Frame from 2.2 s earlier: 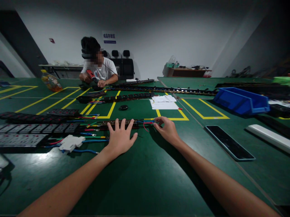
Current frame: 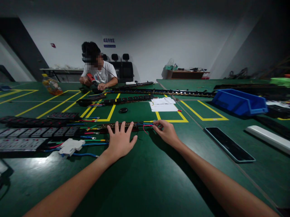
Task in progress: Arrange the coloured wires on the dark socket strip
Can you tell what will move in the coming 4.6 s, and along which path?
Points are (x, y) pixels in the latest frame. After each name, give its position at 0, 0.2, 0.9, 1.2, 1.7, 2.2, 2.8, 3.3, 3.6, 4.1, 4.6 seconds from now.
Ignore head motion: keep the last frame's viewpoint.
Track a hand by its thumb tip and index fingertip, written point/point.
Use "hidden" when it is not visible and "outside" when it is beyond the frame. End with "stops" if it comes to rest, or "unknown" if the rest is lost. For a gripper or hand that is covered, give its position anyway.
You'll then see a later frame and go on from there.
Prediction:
right hand: (154, 126)/(153, 125) (154, 126)/(153, 126) (155, 125)/(155, 122) (154, 126)/(154, 125) (155, 124)/(154, 125) (155, 123)/(154, 121) (156, 123)/(154, 119) (157, 122)/(156, 121) (158, 122)/(155, 122) stops

